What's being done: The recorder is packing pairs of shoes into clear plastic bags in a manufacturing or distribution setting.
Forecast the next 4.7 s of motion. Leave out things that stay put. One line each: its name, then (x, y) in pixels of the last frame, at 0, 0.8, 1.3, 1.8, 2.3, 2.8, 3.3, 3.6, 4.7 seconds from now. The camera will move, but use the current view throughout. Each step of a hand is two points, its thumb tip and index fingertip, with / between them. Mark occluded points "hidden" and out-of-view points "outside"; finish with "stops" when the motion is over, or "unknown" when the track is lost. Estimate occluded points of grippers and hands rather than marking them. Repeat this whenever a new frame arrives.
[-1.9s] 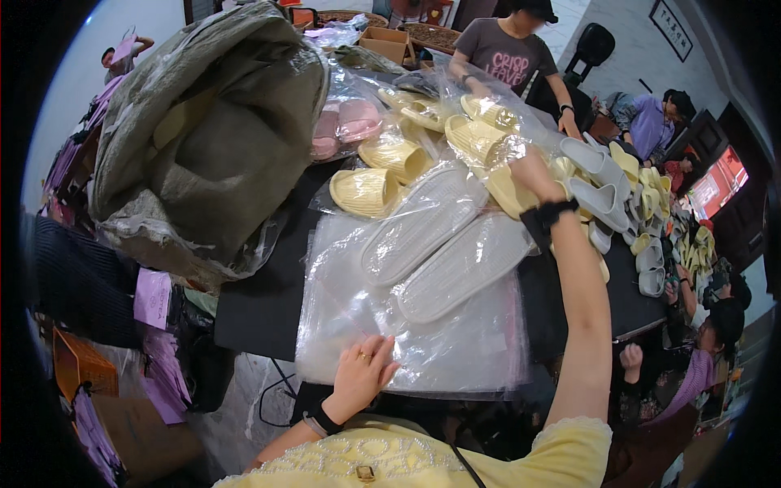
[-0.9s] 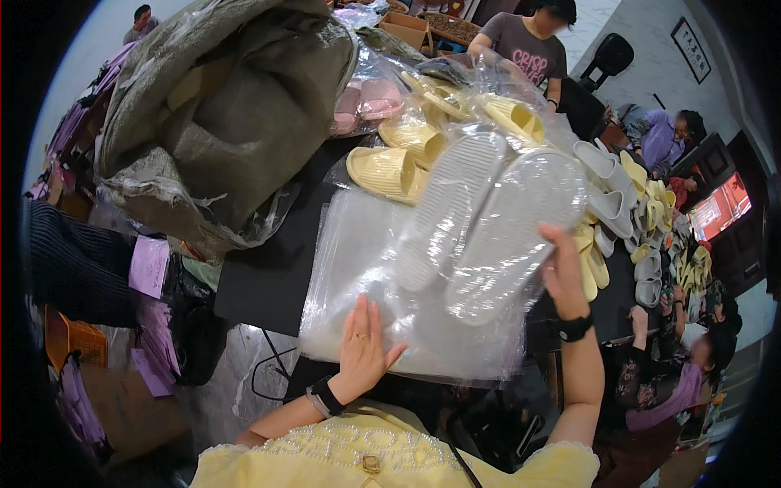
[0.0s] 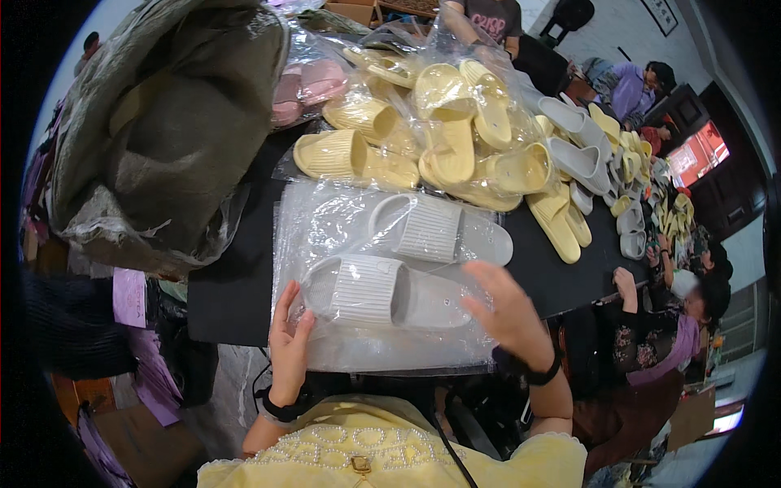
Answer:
pair of light gray slippers: (412, 262) (417, 272) (404, 272) (378, 265) (550, 287) (342, 306) (477, 293) (481, 294) (484, 296)
clear plastic bag: (403, 266) (405, 273) (393, 281) (382, 277) (384, 277) (391, 273) stops
left hand: (309, 315)/(294, 284) (295, 339)/(290, 310) (349, 333)/(308, 290) (356, 336)/(310, 291) (370, 347)/(308, 293) (350, 341)/(349, 314) (379, 355)/(342, 292) (337, 327)/(322, 280) (373, 362)/(363, 320)
right hand: (466, 303)/(472, 268) (511, 243)/(494, 232) (462, 281)/(447, 275) (402, 273)/(383, 248) (559, 286)/(559, 266) (390, 309)/(372, 277) (491, 308)/(487, 287) (492, 309)/(496, 290) (495, 306)/(501, 286)

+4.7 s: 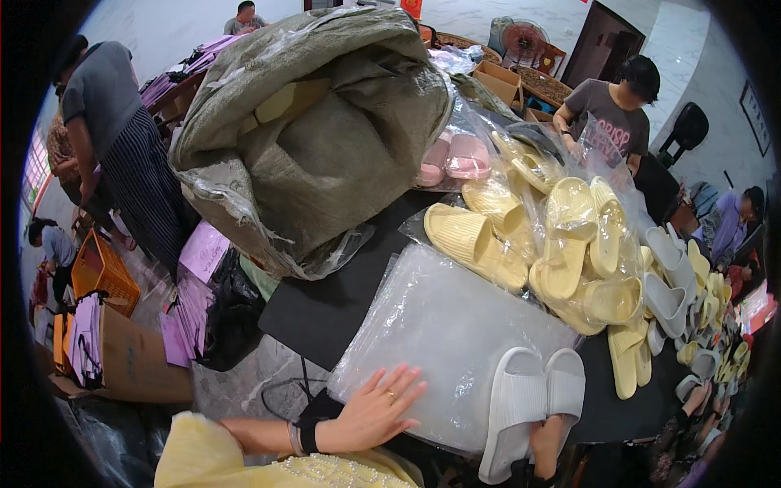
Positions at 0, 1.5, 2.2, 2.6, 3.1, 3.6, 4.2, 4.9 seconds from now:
pair of light gray slippers: (535, 403) (428, 348) (663, 362) (681, 348) (681, 348) (681, 348) (681, 348) hidden
pair of yellow slippers: (583, 232) (583, 232) (583, 232) (583, 232) (574, 227) (619, 203) (457, 370) (459, 364)
clear plastic bag: (586, 217) (586, 217) (586, 217) (586, 217) (584, 209) (620, 196) (435, 371) (439, 367)
left hand: (414, 423)/(425, 385) (411, 423)/(412, 386) (404, 414)/(403, 371) (405, 414)/(403, 373) (412, 415)/(410, 377) (418, 418)/(417, 379) (419, 415)/(418, 375) (347, 353)/(348, 346)
right hand: (539, 414)/(552, 398) (459, 363)/(458, 353) (672, 374)/(679, 364) (587, 308)/(584, 300) (571, 222)/(587, 210) (627, 217)/(636, 198) (476, 387)/(469, 340) (467, 373)/(467, 341)

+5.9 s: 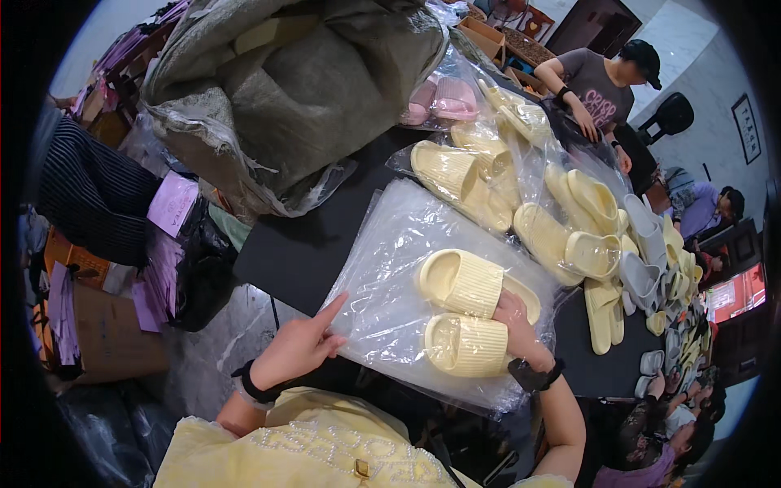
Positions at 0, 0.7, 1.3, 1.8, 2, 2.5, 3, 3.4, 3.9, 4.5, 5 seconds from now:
pair of yellow slippers: (470, 315) (531, 335) (445, 327) (519, 316) (518, 319) (411, 274) (417, 294) (527, 344) (664, 303) (645, 340) (645, 340)
clear plastic bag: (439, 305) (437, 307) (481, 306) stops
left hand: (340, 343)/(338, 292) (404, 347)/(394, 288) (389, 338)/(390, 294) (402, 347)/(395, 289) (403, 345)/(393, 289) (405, 343)/(399, 289) (402, 336)/(393, 287) (400, 339)/(387, 282) (393, 337)/(384, 283) (397, 340)/(385, 286) (400, 342)/(388, 286)
right hand: (479, 326)/(476, 309) (533, 340)/(536, 321) (455, 357)/(458, 331) (519, 317)/(526, 298) (520, 326)/(528, 303) (420, 280)/(421, 271) (427, 303)/(426, 284) (528, 347)/(533, 338) (664, 321)/(671, 312) (483, 253)/(490, 233) (556, 244)/(568, 226)

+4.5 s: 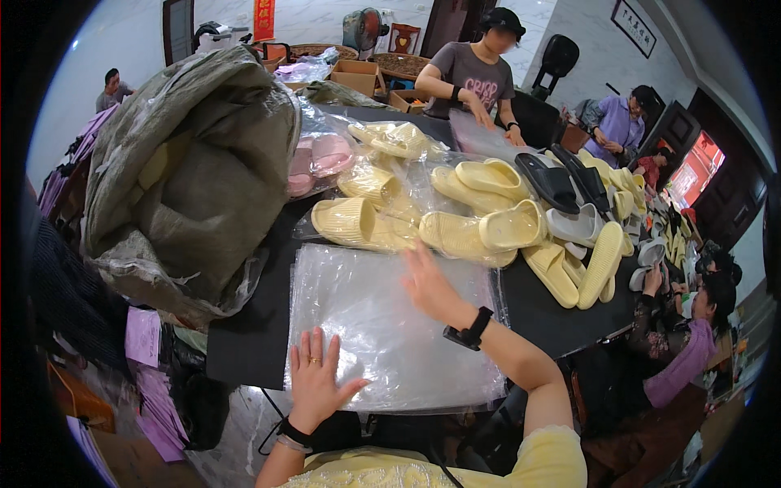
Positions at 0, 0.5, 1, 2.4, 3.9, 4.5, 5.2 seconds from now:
pair of yellow slippers: (503, 204) (509, 204) (464, 257) (486, 354) (390, 322) (396, 319) (589, 306)
clear plastic bag: (494, 204) (500, 204) (460, 269) (488, 370) (397, 325) stops
right hand: (407, 277)/(405, 257) (470, 238)/(474, 217) (500, 295)/(489, 305) (521, 429)/(509, 429) (397, 336)/(380, 322) (402, 328)/(391, 317) (602, 314)/(595, 307)

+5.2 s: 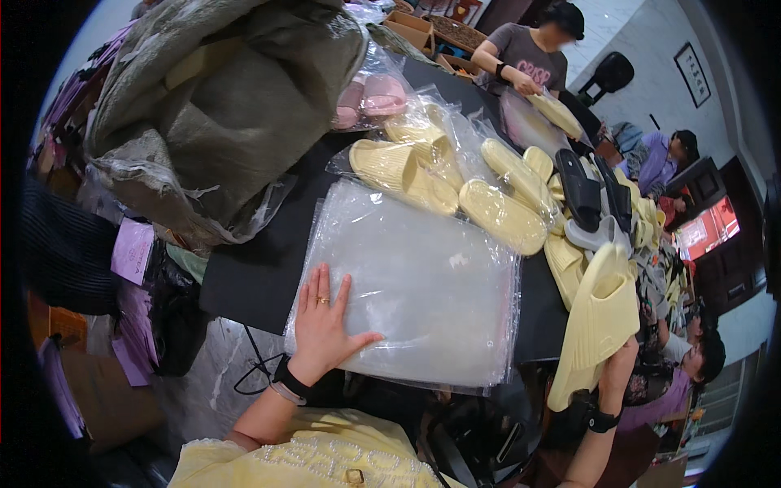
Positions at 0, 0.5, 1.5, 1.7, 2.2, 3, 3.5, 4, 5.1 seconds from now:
pair of yellow slippers: (598, 317) (390, 325) (465, 318) (515, 325) (619, 255) (600, 279) stops
left hand: (377, 337)/(346, 277) (354, 339)/(352, 304) (369, 357)/(346, 301) (372, 354)/(348, 296) (369, 355)/(345, 298) (355, 341)/(338, 304) (343, 331)/(335, 302) (342, 335)/(335, 306) (273, 216)/(272, 199)
right hand: (612, 329)/(607, 320) (403, 335)/(394, 317) (476, 323)/(477, 305) (524, 323)/(532, 312) (638, 278)/(646, 272) (416, 252)/(396, 249) (400, 245)/(385, 246) (398, 245)/(378, 245) (400, 250)/(382, 251)

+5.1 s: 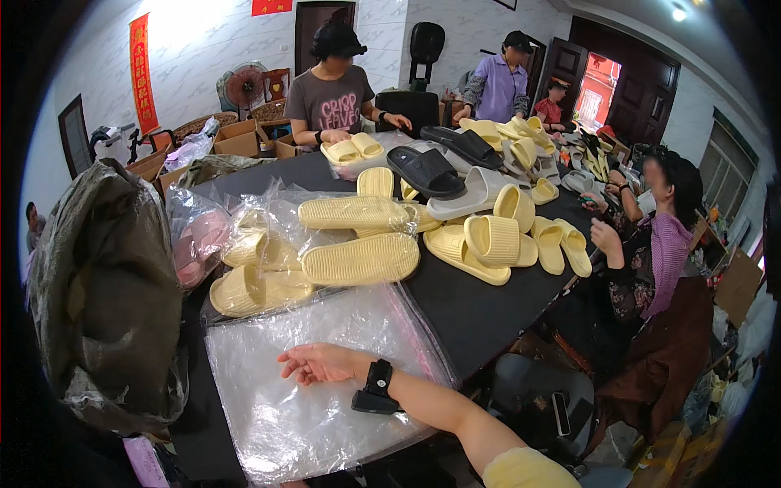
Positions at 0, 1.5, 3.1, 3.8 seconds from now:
pink slippers in clear bag: (200, 244) (200, 244) (268, 310) (316, 357)
left hand: (202, 380)/(194, 366) (170, 483)/(154, 441) (191, 360)/(200, 355) (226, 364)/(239, 358)
right hand: (292, 352)/(283, 361) (309, 344)/(297, 352) (342, 306)/(304, 312) (390, 338)/(380, 324)

